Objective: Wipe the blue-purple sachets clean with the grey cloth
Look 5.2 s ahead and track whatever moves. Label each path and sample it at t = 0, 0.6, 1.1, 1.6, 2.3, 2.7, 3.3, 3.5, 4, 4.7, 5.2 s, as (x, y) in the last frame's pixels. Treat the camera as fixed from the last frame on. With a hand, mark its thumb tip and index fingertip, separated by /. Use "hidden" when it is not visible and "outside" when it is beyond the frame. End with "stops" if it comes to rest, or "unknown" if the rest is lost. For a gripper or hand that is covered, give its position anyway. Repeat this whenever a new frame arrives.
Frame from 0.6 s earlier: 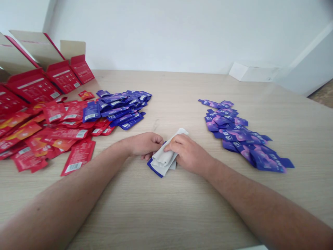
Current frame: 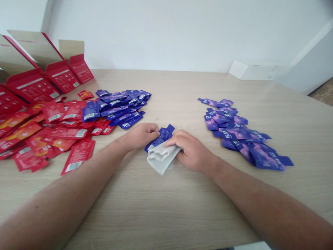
folded grey cloth: (163, 156) (192, 120) (189, 123) (175, 136) (160, 164) (160, 166) (167, 152) (162, 162) (166, 153) (164, 160) (167, 154)
blue-purple sachet: (159, 139) (178, 140) (166, 149) (165, 149) (155, 151) (157, 150) (159, 155) (156, 152) (164, 143) stops
left hand: (161, 134)/(157, 139) (168, 138)/(169, 139) (164, 138)/(163, 141) (164, 143)/(163, 143) (161, 148)/(160, 153) (161, 148)/(160, 152) (162, 148)/(160, 152) stops
right hand: (175, 152)/(165, 148) (191, 120)/(190, 115) (189, 124)/(187, 119) (185, 134)/(179, 130) (167, 160)/(159, 162) (166, 162)/(158, 164) (173, 154)/(162, 154) (169, 159)/(160, 160) (173, 156)/(161, 155) (171, 159)/(161, 159) (174, 156)/(164, 154)

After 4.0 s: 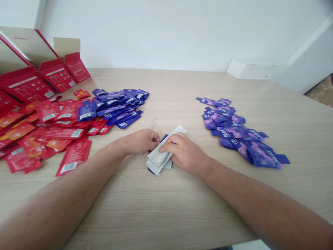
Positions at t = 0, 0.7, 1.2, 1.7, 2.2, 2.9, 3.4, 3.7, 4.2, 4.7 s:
folded grey cloth: (163, 153) (161, 160) (165, 154) (162, 164) (160, 163) (159, 164) (163, 154) (161, 157) (162, 155) (159, 161)

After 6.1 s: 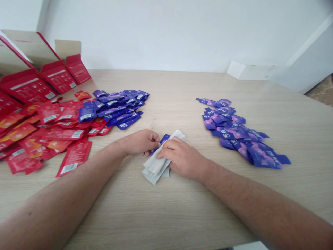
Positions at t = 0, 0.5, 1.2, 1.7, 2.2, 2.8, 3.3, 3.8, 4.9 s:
folded grey cloth: (160, 160) (162, 155) (161, 158) (162, 155) (159, 160) (164, 153) (161, 157) (163, 154) (166, 149)
blue-purple sachet: (163, 141) (164, 139) (164, 140) (164, 140) (163, 141) (163, 140) (164, 140) (164, 139) (145, 128)
left hand: (160, 147)/(158, 150) (161, 146)/(158, 150) (160, 146)/(158, 150) (160, 146)/(158, 150) (160, 147)/(158, 150) (161, 146)/(158, 150) (161, 147)/(158, 150) (161, 146)/(158, 150) (137, 122)/(132, 126)
right hand: (170, 158)/(160, 156) (171, 157)/(161, 154) (169, 158)/(160, 157) (170, 157)/(160, 154) (170, 158)/(160, 155) (172, 154)/(162, 151) (171, 156)/(161, 153) (172, 154)/(162, 151) (176, 148)/(165, 144)

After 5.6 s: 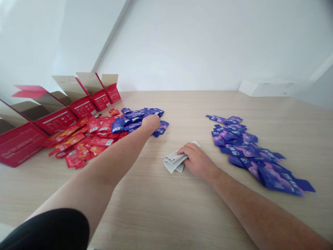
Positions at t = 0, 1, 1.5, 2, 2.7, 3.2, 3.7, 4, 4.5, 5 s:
folded grey cloth: (178, 158) (184, 159) (195, 151) (206, 144) (183, 158) (189, 148) (182, 149) (176, 158) (170, 165) (171, 166)
blue-purple sachet: (218, 119) (218, 119) (215, 121) (211, 123) (195, 119) (165, 154) (172, 165) (167, 168) (172, 154) (170, 158)
left hand: (160, 123)/(159, 121) (207, 125)/(206, 123) (226, 120)/(230, 113) (221, 126)/(218, 117) (200, 115)/(196, 117) (169, 148)/(165, 150) (171, 154)/(168, 158) stops

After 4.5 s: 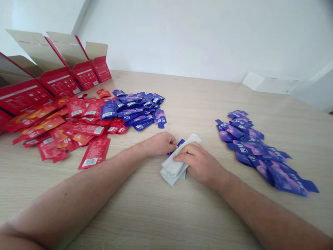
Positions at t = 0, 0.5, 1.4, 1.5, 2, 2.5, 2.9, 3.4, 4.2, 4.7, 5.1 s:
folded grey cloth: (177, 163) (178, 164) (177, 165) (176, 169) (182, 158) (176, 169) (176, 168) (182, 158) (180, 161) (177, 167) (178, 165)
blue-purple sachet: (176, 148) (173, 153) (173, 153) (171, 157) (174, 160) (174, 155) (174, 154) (174, 160) (175, 157) (175, 153) (175, 152)

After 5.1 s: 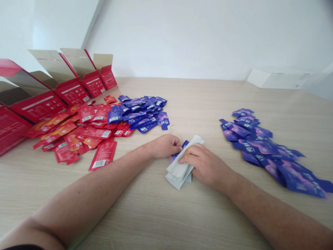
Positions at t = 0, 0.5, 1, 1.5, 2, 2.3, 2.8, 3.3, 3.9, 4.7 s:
folded grey cloth: (182, 165) (185, 159) (182, 165) (188, 154) (189, 153) (188, 155) (176, 171) (182, 161) (188, 154) (186, 156)
blue-purple sachet: (178, 152) (179, 159) (179, 152) (177, 165) (176, 165) (175, 164) (180, 150) (183, 148) (176, 163) (179, 155)
right hand: (192, 164)/(181, 162) (194, 161)/(184, 158) (192, 162)/(183, 160) (196, 156)/(186, 153) (197, 156)/(188, 153) (197, 158)/(187, 154) (184, 169)/(175, 167) (189, 162)/(179, 160) (197, 154)/(187, 151) (194, 159)/(185, 156)

